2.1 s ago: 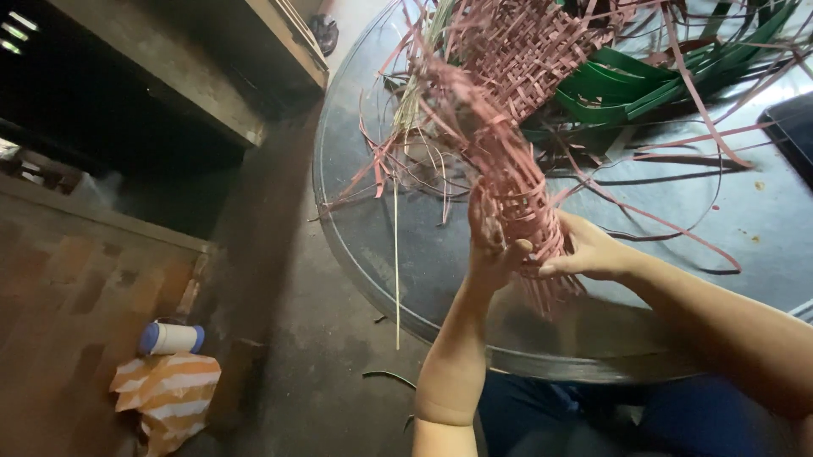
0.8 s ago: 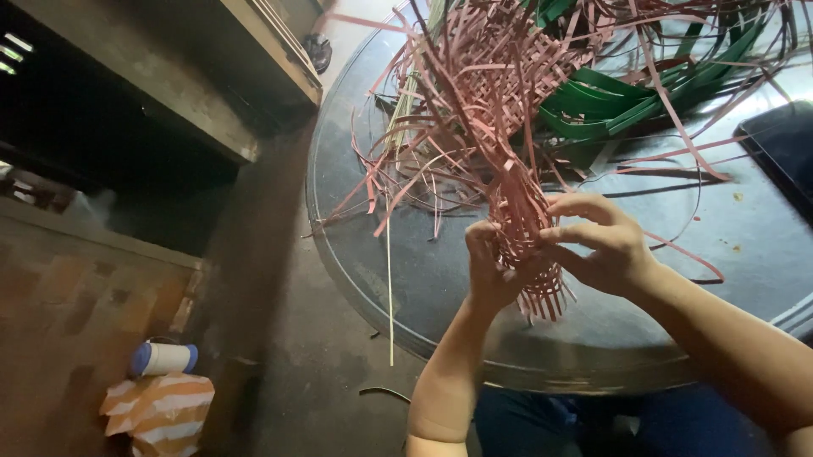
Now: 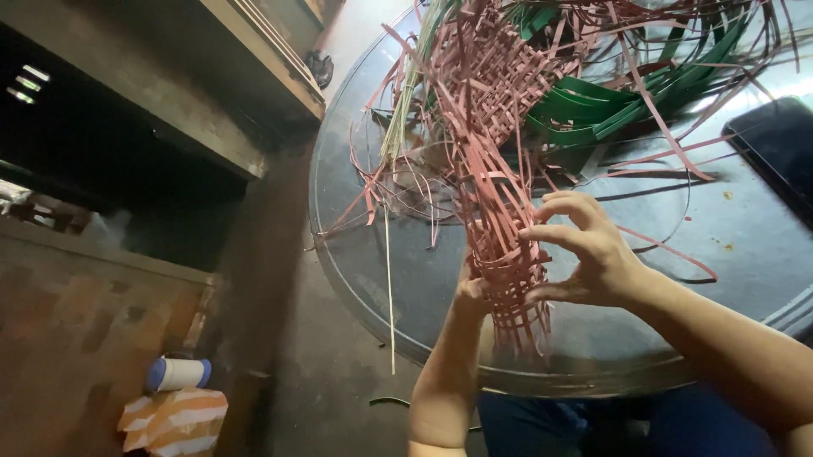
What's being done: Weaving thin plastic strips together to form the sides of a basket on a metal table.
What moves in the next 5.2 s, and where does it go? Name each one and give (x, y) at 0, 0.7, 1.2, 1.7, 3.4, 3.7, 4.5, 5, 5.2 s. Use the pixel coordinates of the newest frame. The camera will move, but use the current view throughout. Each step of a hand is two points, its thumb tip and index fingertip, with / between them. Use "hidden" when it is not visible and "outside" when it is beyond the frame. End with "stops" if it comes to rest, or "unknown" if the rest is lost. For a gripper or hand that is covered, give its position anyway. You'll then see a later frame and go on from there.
rolled pink woven basket piece: (508, 260) (507, 256) (456, 246) (463, 242) (476, 228) (477, 218) (469, 213) (514, 239) (534, 257)
left hand: (506, 282)/(482, 211) (445, 274)/(480, 200) (419, 259)/(474, 202) (435, 258)/(448, 227) (474, 252)/(464, 239) (463, 241)/(462, 198) (481, 238)/(480, 220) (513, 269)/(516, 232) (528, 277)/(525, 227)
right hand: (521, 295)/(525, 235) (523, 303)/(536, 233) (524, 267)/(520, 261) (528, 263)/(527, 257) (558, 228)/(547, 228) (555, 223)/(540, 207) (561, 253)/(563, 247) (575, 205)/(581, 194) (544, 231)/(560, 167)

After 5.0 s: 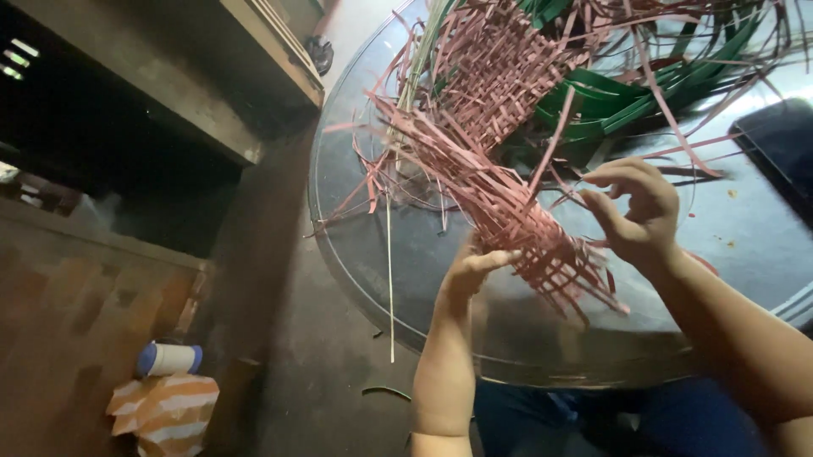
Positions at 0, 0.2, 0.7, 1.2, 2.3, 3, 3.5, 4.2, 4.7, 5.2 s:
rolled pink woven basket piece: (518, 226) (538, 243) (531, 254) (532, 251) (490, 235) (455, 210) (700, 112) (501, 199) (523, 223) (519, 223)
left hand: (517, 255)/(521, 220) (531, 264)/(530, 215) (524, 225)/(521, 214) (534, 221)/(531, 227) (476, 210)/(470, 199) (409, 225)/(442, 199) (592, 313)/(596, 262) (480, 225)/(463, 188) (518, 236)/(478, 196) (524, 237)/(478, 193)
right hand: (582, 193)/(588, 182) (550, 218)/(569, 155) (529, 241)/(537, 200) (530, 233)/(542, 203) (563, 205)/(590, 139) (506, 281)/(503, 270) (741, 98)/(689, 96) (504, 215)/(528, 150) (515, 250)/(524, 163) (519, 243)/(527, 177)

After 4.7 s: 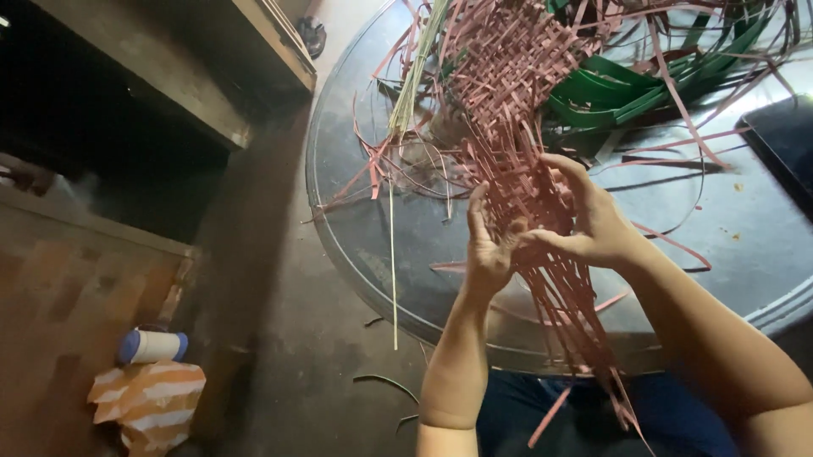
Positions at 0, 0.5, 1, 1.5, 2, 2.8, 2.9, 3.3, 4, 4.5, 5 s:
rolled pink woven basket piece: (527, 209) (519, 204) (524, 207) (521, 208) (537, 216) (510, 190) (474, 185) (593, 77) outside hidden hidden
left hand: (520, 223)/(480, 183) (527, 224)/(481, 179) (536, 239)/(493, 194) (532, 235)/(496, 200) (530, 248)/(497, 204) (533, 230)/(532, 205) (480, 214)/(484, 186) (446, 243)/(409, 205) (542, 222)/(531, 209) (537, 225)/(528, 211) (499, 203)/(489, 193)
right hand: (519, 237)/(532, 149) (522, 229)/(532, 164) (525, 236)/(525, 174) (520, 236)/(527, 185) (596, 240)/(580, 134) (581, 211)/(538, 148) (545, 260)/(520, 195) (601, 201)/(602, 129) outside unknown

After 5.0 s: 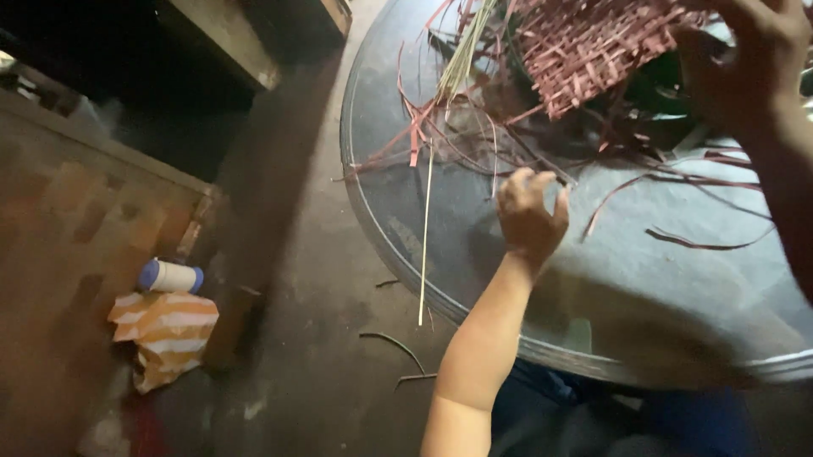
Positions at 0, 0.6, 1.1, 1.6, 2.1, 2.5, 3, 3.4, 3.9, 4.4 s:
thin pink plastic strip: (622, 187) (616, 180) (604, 224) (656, 194) (675, 205) (711, 202) (651, 203) (630, 231) (646, 220) (657, 230)
left hand: (562, 190)/(551, 177) (559, 198)/(550, 182) (573, 200)/(588, 189) (631, 229)/(630, 230) (634, 231)/(631, 235) (633, 231)/(636, 235) (601, 215)/(590, 215) (606, 223)/(584, 233) (592, 216)/(570, 231) (594, 214)/(566, 232)

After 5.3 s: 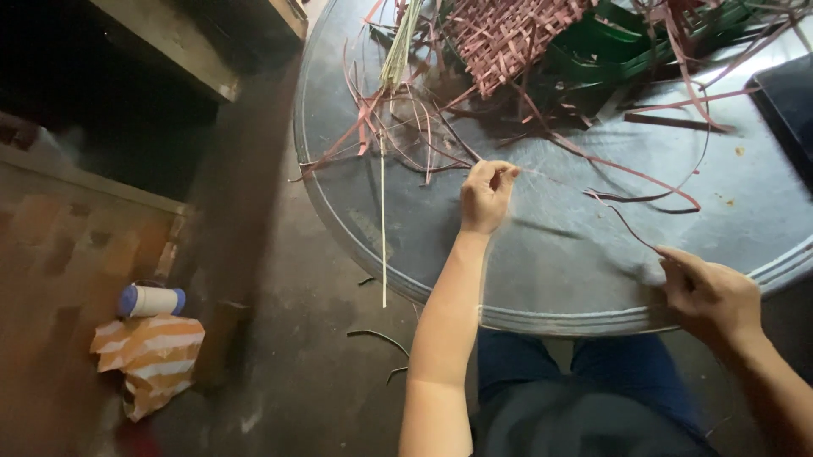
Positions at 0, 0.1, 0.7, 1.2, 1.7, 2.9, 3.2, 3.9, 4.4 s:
thin pink plastic strip: (603, 203) (605, 200) (685, 224) (555, 269) (534, 277) (537, 138) (543, 132) (486, 206) (522, 177)
thin pink plastic strip: hidden hidden hidden (432, 136) (432, 136) (428, 169) (454, 186) (491, 211) (570, 212)
left hand: (515, 171)/(511, 174) (524, 177)/(514, 173) (568, 212)/(556, 209) (515, 262)/(500, 269) (466, 270)/(458, 260) (470, 201)/(467, 205) (516, 266)/(515, 274) (574, 341)/(571, 320) (483, 219)/(467, 206)
right hand: (668, 264)/(663, 250) (666, 266)/(662, 252) (585, 229)/(583, 203) (579, 273)/(570, 276) (585, 282)/(569, 278) (535, 162)/(535, 168) (540, 166)/(543, 170) (502, 224)/(513, 242) (558, 204)/(562, 224)

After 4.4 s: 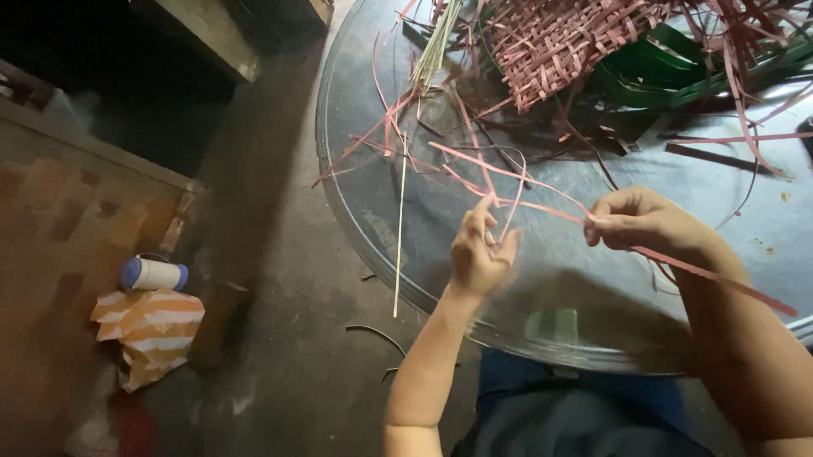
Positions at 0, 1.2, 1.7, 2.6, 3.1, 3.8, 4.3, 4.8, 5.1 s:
thin pink plastic strip: (559, 192) (502, 211) (546, 173) (521, 219) (514, 235) (476, 237) (453, 246) hidden hidden
thin pink plastic strip: (610, 235) (550, 254) (502, 209) (520, 222) (513, 236) (477, 238) (454, 248) hidden hidden
left hand: (512, 230)/(497, 216) (545, 194)/(553, 194) (490, 186)/(492, 186) (512, 192)/(501, 196) (482, 184)/(480, 192) (422, 179)/(426, 183) (373, 167)/(374, 170) (318, 180)/(314, 185) (438, 183)/(441, 170)
right hand: (595, 224)/(596, 244) (539, 243)/(542, 253) (569, 209)/(559, 211) (530, 241)/(526, 219) (539, 279)/(527, 268) (550, 321)/(532, 303) (559, 353)/(535, 323) (616, 348)/(599, 324) (652, 292)/(645, 264)

